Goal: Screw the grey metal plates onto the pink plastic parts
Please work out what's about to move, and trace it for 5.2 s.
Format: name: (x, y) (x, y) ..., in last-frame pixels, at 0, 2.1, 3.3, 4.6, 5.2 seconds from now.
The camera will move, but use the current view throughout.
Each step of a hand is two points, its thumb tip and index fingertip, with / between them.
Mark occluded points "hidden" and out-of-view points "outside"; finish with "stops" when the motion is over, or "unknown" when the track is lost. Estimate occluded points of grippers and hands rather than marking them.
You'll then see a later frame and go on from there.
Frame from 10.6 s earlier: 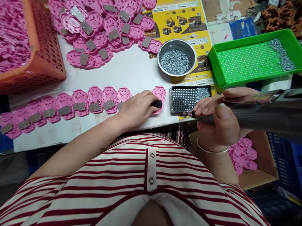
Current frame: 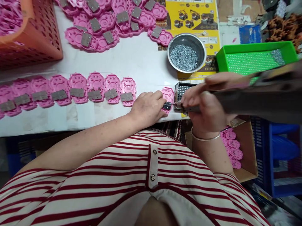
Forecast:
grey electric screwdriver: hidden (234, 101) (229, 95) (228, 96) (238, 95)

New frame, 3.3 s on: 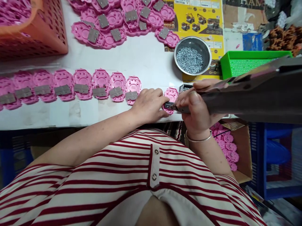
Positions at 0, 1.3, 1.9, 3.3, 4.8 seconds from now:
grey electric screwdriver: (238, 100) (236, 102) (246, 101) (251, 109) hidden
left hand: (168, 111)/(167, 102) (169, 110)/(169, 102) (169, 112)/(168, 103) (171, 107)/(173, 107) (170, 109)/(168, 102)
right hand: (188, 94)/(191, 83) (186, 98)/(186, 85) (198, 90)/(203, 79) (229, 103)/(224, 109) unknown

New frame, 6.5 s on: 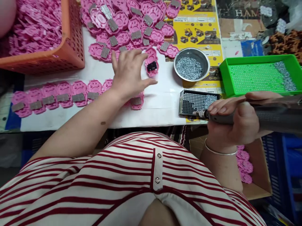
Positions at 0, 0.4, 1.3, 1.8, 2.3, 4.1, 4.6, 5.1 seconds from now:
grey electric screwdriver: (255, 117) (242, 114) (256, 109) (253, 91) hidden hidden (239, 101) (244, 110)
pink plastic part with black plate: (151, 63) (150, 56) stops
pink plastic part with grey plate: (137, 99) (138, 97) (161, 103) (169, 105) stops
left hand: (155, 79)/(148, 58) (140, 108)/(138, 102) (162, 106)/(162, 105) (169, 110)/(168, 108) (168, 110)/(168, 108) (167, 109)/(170, 108) (168, 110)/(171, 106) (173, 113)/(173, 113)
right hand: (244, 105)/(220, 115) (233, 101)/(238, 99) (236, 96)/(249, 87) (214, 86)/(224, 76) unknown

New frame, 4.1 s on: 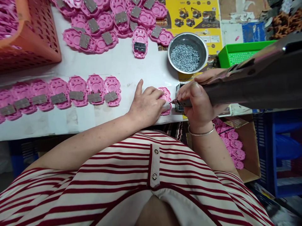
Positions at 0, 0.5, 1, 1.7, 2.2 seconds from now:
grey electric screwdriver: hidden (246, 101) (257, 115) (240, 106) (237, 100)
left hand: (163, 106)/(166, 104) (164, 106)/(168, 101) (169, 110)/(169, 110) (168, 112)/(166, 104) (167, 113)/(167, 104)

